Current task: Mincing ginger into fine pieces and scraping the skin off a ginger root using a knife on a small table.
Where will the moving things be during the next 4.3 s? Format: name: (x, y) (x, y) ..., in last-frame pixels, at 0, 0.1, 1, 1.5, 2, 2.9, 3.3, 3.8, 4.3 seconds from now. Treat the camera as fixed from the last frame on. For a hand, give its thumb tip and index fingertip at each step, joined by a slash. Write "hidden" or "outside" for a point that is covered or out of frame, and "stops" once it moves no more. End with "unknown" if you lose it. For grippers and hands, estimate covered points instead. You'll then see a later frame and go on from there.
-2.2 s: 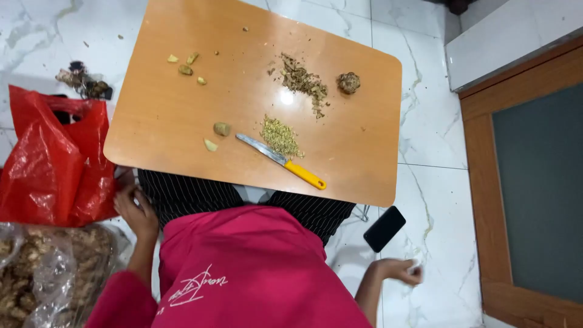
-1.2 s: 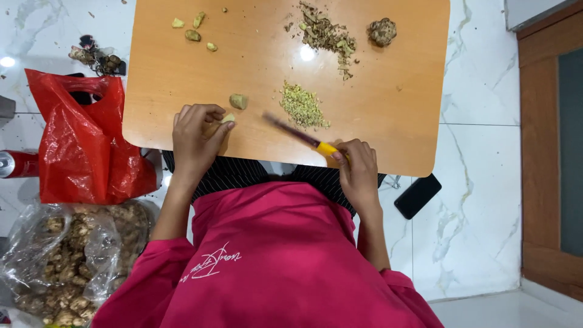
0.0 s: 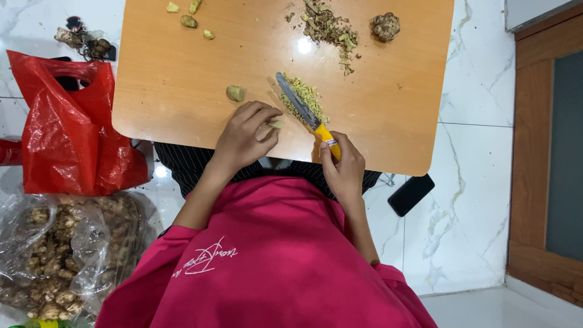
yellow-handled knife: (312, 119) (312, 119) (301, 130) (300, 132) (296, 137) stops
left hand: (276, 127)/(281, 117) (272, 129)/(281, 117) (272, 117)/(268, 113) (273, 116)/(271, 103) (274, 118)/(271, 96) (272, 118)/(270, 116) stops
right hand: (325, 141)/(326, 136) (325, 141)/(326, 134) (317, 148)/(319, 138) (317, 150)/(317, 139) (312, 161)/(311, 146) (308, 166)/(309, 148) (306, 166)/(307, 146) (305, 167)/(305, 144) (307, 164)/(307, 141)

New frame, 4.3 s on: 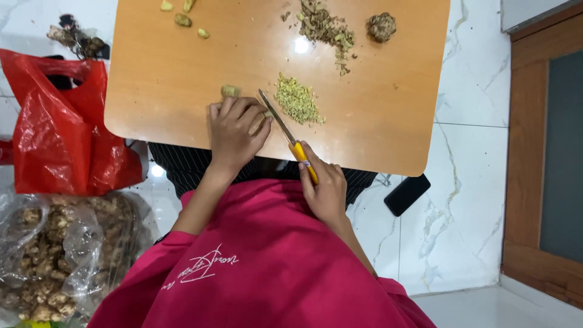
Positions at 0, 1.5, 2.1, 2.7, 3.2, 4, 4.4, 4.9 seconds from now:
yellow-handled knife: (290, 137) (282, 139) (277, 130) (298, 153) (335, 104) (324, 109) (316, 119) (298, 143)
left hand: (269, 114)/(265, 113) (266, 114)/(266, 113) (266, 114)/(266, 117) (260, 111)/(265, 110) (265, 117)/(267, 115) (241, 107)/(245, 107) (279, 119)/(279, 120) (277, 121)/(277, 122)
right hand: (303, 165)/(303, 141) (294, 165)/(293, 141) (290, 155)/(288, 133) (314, 178)/(311, 156) (336, 131)/(344, 113) (330, 131)/(335, 113) (323, 144)/(328, 125) (306, 169)/(306, 148)

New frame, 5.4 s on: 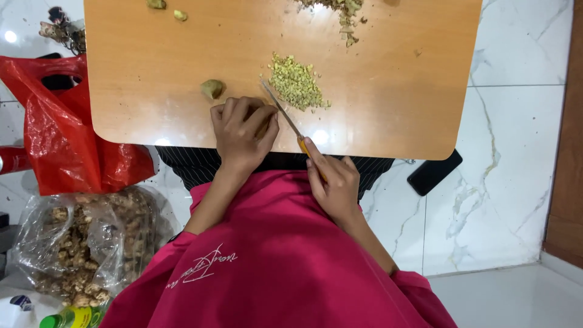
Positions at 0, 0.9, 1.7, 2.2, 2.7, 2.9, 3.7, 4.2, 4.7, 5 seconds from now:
left hand: (273, 110)/(276, 113) (274, 109)/(274, 114) (272, 115)/(270, 112) (269, 112)/(268, 119) (261, 112)/(259, 121) (260, 111)/(259, 122) (268, 117)/(267, 117) stops
right hand: (310, 159)/(304, 137) (313, 157)/(309, 133) (312, 160)/(318, 132) (308, 161)/(321, 148) (309, 160)/(321, 157) (307, 162)/(313, 151) (303, 166)/(302, 149) (308, 163)/(309, 147) (303, 167)/(302, 149) (302, 166)/(301, 149)

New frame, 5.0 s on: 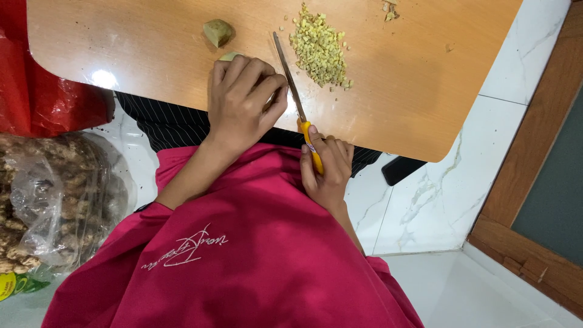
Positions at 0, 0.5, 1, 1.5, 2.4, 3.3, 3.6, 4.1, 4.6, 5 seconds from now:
yellow-handled knife: (300, 109) (297, 105) (308, 100) (299, 108) (303, 107) (296, 106) (294, 102) (311, 102) (297, 110) (316, 96)
left hand: (284, 82)/(281, 84) (285, 84)/(282, 80) (285, 83)/(282, 81) (283, 82)/(279, 80) (280, 83)/(279, 83) (283, 83)/(278, 83) (281, 83)/(278, 81) (277, 81)/(274, 83) (221, 69)/(217, 66) (231, 57)/(233, 43)
right hand: (306, 146)/(312, 127) (304, 139)/(308, 123) (311, 138)/(318, 121) (304, 143)/(312, 125) (306, 142)/(316, 123) (303, 140)/(304, 129) (300, 138)/(301, 129) (317, 138)/(324, 119) (310, 139)/(312, 122) (328, 131)/(329, 111)

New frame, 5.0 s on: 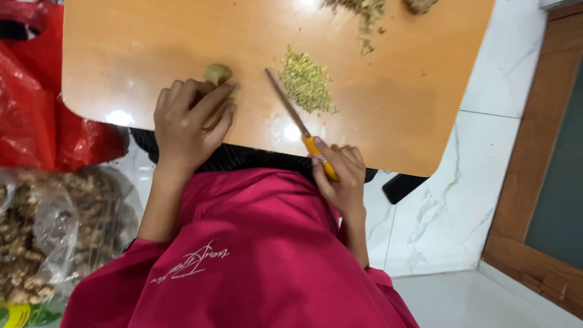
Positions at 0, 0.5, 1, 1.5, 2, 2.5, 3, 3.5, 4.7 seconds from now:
yellow-handled knife: (302, 128) (306, 124) (304, 118) (294, 126) (286, 123) (284, 126) (283, 125) (283, 118) (286, 120)
pale peeled ginger slice: (234, 94) (218, 102) (226, 107) (250, 104) (255, 110) (257, 109) (258, 102) (260, 109) (266, 107)
left hand: (230, 100)/(231, 90) (226, 102)/(224, 102) (229, 108)/(229, 104) (251, 106)/(253, 102) (252, 114)/(254, 108) (245, 106)/(248, 107) (249, 100)/(250, 100) (256, 110)/(257, 104) (255, 104)/(261, 104)
right hand: (315, 156)/(315, 139) (317, 152)/(319, 135) (316, 145)/(315, 127) (306, 158)/(307, 140) (299, 154)/(299, 133) (299, 155)/(297, 134) (299, 154)/(296, 133) (295, 145)/(298, 125) (301, 147)/(300, 129)

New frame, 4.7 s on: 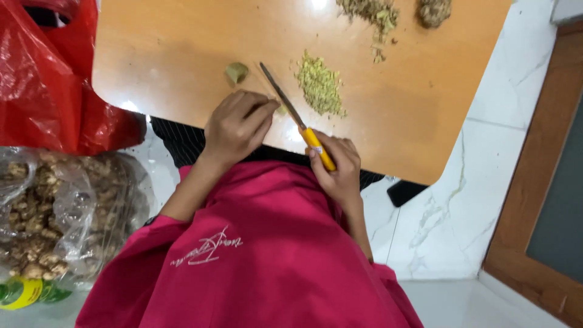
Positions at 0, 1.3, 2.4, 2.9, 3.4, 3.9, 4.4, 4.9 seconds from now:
yellow-handled knife: (300, 122) (291, 131) (292, 132) (291, 130) (297, 142) (321, 147) (333, 147) (307, 134)
left hand: (271, 106)/(277, 106) (279, 136)/(288, 106) (281, 133)/(280, 94) (271, 130)/(277, 118) (242, 102)/(246, 100) (273, 111)/(273, 115) (273, 112)/(278, 106) (257, 114)/(270, 104)
right hand: (312, 148)/(312, 131) (309, 154)/(303, 135) (310, 155)/(306, 135) (307, 156)/(302, 135) (323, 174)/(316, 157) (332, 179)/(334, 158) (349, 170)/(348, 151) (328, 157)/(326, 140)

